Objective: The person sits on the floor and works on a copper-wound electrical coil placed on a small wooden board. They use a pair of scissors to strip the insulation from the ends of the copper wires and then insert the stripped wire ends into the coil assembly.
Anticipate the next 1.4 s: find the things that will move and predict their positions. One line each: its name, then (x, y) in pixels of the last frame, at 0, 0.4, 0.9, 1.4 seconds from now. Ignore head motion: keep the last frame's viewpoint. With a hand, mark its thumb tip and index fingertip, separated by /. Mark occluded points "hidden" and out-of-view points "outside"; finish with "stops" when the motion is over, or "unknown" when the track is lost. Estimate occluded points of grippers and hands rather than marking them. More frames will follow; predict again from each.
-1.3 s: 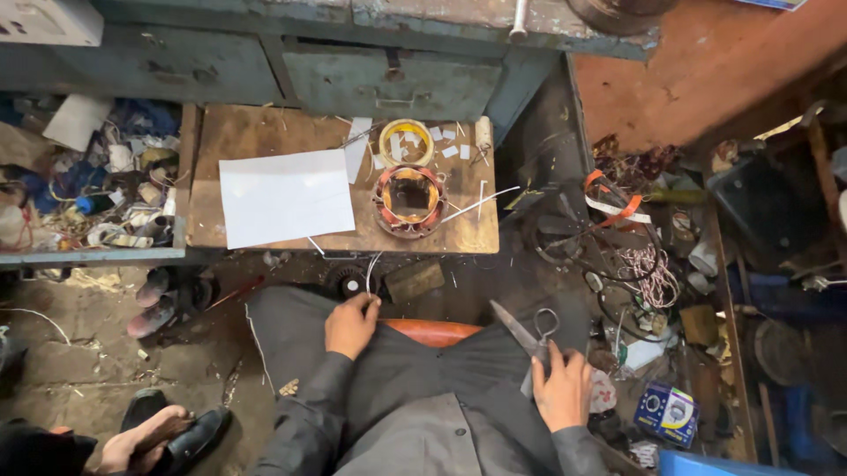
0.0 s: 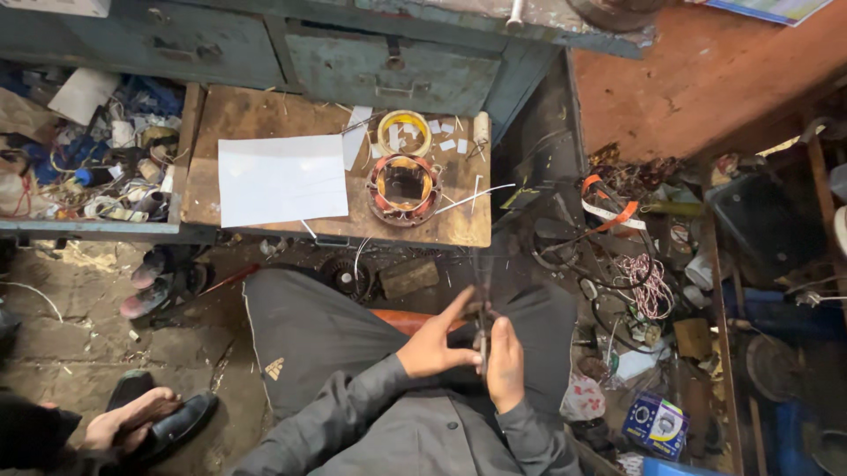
large metal scissors: (482, 331) (437, 321) (432, 308) (476, 334)
left hand: (477, 361)/(472, 290) (442, 323)/(446, 306) (400, 341)/(396, 311) (425, 334)/(422, 325)
right hand: (503, 321)/(483, 321) (451, 350)/(454, 326) (437, 343)/(446, 299) (498, 365)/(506, 339)

